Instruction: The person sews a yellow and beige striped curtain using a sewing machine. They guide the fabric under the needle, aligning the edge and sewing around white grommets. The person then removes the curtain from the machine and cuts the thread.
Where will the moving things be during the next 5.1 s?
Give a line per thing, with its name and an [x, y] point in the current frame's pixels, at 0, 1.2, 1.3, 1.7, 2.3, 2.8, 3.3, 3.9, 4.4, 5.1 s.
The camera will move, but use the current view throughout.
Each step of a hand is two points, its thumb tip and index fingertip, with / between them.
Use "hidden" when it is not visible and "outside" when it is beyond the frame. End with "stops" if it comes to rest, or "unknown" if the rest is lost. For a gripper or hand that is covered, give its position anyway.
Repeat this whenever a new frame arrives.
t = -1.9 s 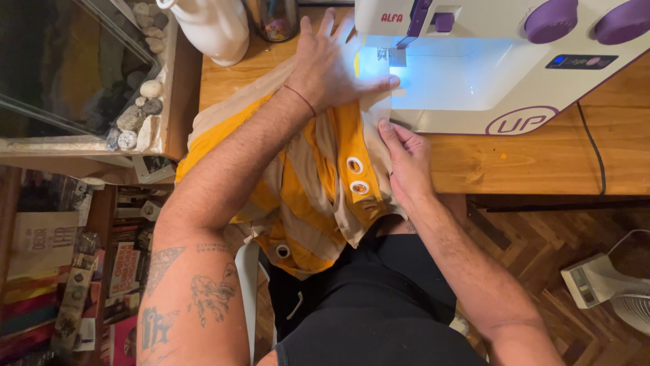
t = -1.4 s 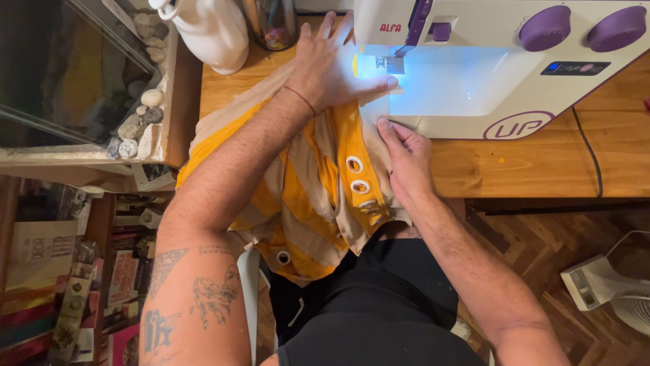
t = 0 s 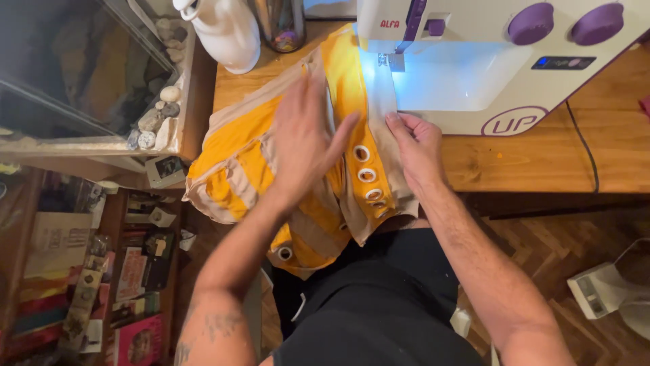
yellow and beige striped curtain: [303, 158] [281, 136] [287, 136] [290, 130] stops
left hand: [363, 116]/[320, 78] [354, 114]/[335, 91] [374, 104]/[360, 77] [368, 109]/[366, 70] [392, 97]/[372, 50] [391, 99]/[362, 65] [391, 96]/[369, 52] [387, 91]/[374, 32] [386, 87]/[370, 25] [387, 83]/[380, 43]
right hand: [388, 112]/[386, 111] [388, 118]/[383, 116] [384, 117]/[380, 116] [381, 120]/[376, 118] [382, 120]/[376, 118] [386, 119]/[401, 119] [386, 117]/[402, 126] [385, 105]/[402, 123] [382, 98]/[400, 118] [385, 96]/[401, 115]

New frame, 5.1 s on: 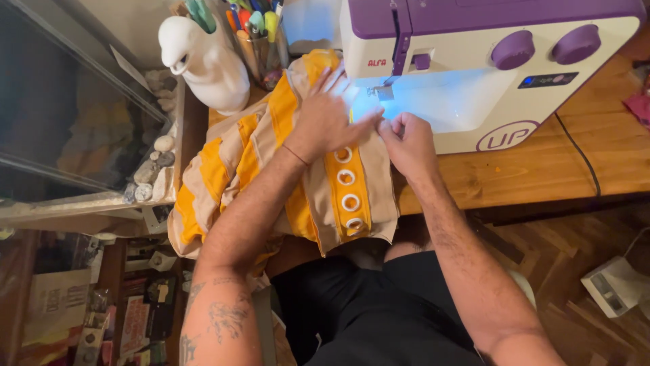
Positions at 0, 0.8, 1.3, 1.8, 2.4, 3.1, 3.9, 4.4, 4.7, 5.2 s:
left hand: [382, 110]/[371, 73] [385, 112]/[361, 88] [386, 110]/[363, 89] [395, 125]/[360, 96] [395, 140]/[364, 74] [393, 140]/[363, 72] [388, 130]/[368, 62] [388, 123]/[372, 59] [386, 119]/[369, 58] [387, 115]/[365, 48]
right hand: [381, 121]/[399, 138] [383, 174]/[395, 158] [387, 199]/[397, 187] [389, 223]/[394, 218] [404, 211]/[404, 202] [378, 167]/[384, 154] [378, 158]/[393, 156] [383, 150]/[404, 161] [383, 146]/[405, 159] [384, 140]/[406, 155]

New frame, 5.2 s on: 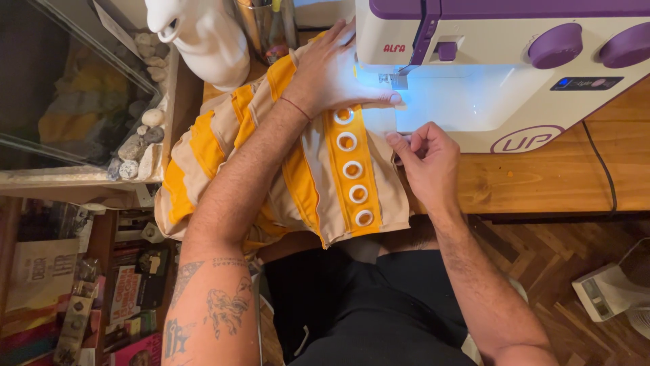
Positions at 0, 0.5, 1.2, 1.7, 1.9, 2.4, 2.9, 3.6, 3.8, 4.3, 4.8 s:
yellow and beige striped curtain: [290, 144] [291, 142] [290, 143] [290, 144] [291, 141] [292, 143] [288, 160] [290, 193] [294, 201] [300, 220] [295, 211]
left hand: [398, 107]/[381, 27] [395, 111]/[379, 16] [395, 112]/[377, 12] [397, 110]/[382, 14] [397, 105]/[382, 17] [394, 106]/[372, 12] [348, 176]/[342, 144] [387, 236]/[386, 230] [407, 248]/[419, 243] [416, 273]/[433, 262] [411, 272]/[425, 263]
right hand: [393, 134]/[415, 153] [400, 122]/[424, 116] [461, 93]/[442, 56] [411, 139]/[413, 137] [389, 148]/[395, 151] [386, 173]/[388, 165] [395, 186]/[395, 183] [408, 194]/[404, 189] [404, 229]/[400, 211] [422, 255]/[409, 239] [410, 237]/[401, 228]

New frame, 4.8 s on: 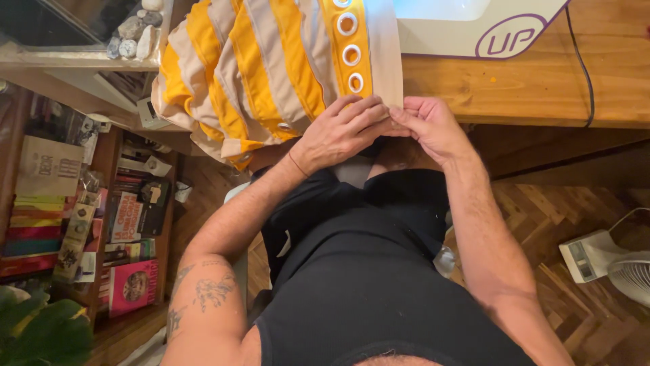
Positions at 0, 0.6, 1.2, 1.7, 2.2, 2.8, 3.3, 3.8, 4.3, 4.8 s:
yellow and beige striped curtain: [276, 67] [274, 49] [266, 39] [272, 37] [278, 23] [280, 30] [272, 20] [274, 9] stops
left hand: [381, 131]/[394, 122] [299, 107]/[306, 104] [306, 112]/[293, 97] outside outside outside outside outside outside outside
right hand: [385, 110]/[379, 106] [375, 109]/[370, 103] [358, 107]/[354, 98] [357, 110]/[348, 104] [354, 105]/[347, 101] [359, 104]/[351, 102] [349, 105]/[341, 103] [354, 105]/[346, 105] [361, 109]/[353, 106] [349, 102]/[339, 102]

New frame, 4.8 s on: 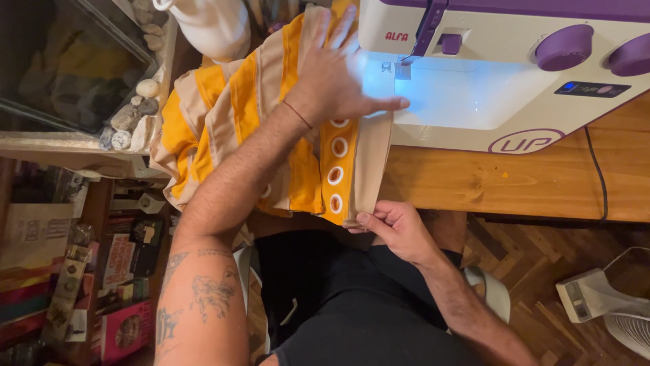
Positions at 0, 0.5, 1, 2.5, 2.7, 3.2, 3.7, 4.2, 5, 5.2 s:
yellow and beige striped curtain: [280, 122] [277, 122] [274, 126] [278, 122] [277, 121] [276, 120] [275, 119] [272, 123] [269, 142] [265, 140]
left hand: [409, 107]/[392, 24] [385, 142]/[368, 115] [378, 151]/[374, 148] [400, 97]/[394, 36] [401, 94]/[392, 26] [396, 95]/[391, 25] [399, 100]/[390, 12] [365, 228]/[378, 138] [360, 197]/[377, 180] [356, 196]/[372, 180]
right hand: [359, 219]/[348, 212] [356, 216]/[354, 221] [352, 218]/[352, 220] [366, 215]/[356, 208] [367, 211]/[356, 206] [369, 208]/[357, 201] [364, 202]/[354, 196] [369, 197]/[358, 192] [383, 139]/[378, 119] [386, 142]/[377, 129]

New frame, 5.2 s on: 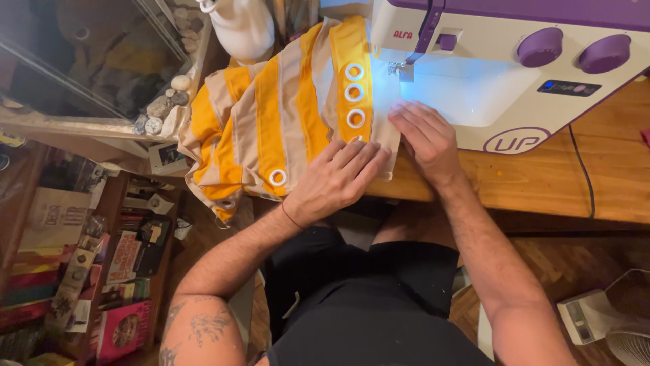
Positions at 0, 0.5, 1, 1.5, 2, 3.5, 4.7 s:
left hand: [370, 163]/[384, 151] [360, 167]/[371, 156] [376, 158]/[360, 116] [402, 97]/[380, 54] [389, 87]/[374, 68] [393, 94]/[373, 56] [399, 85]/[377, 18]
right hand: [396, 124]/[388, 114] [395, 124]/[384, 115] [398, 135]/[381, 126] [393, 126]/[378, 122] [403, 115]/[387, 114] [390, 116]/[381, 118] [407, 111]/[385, 103]

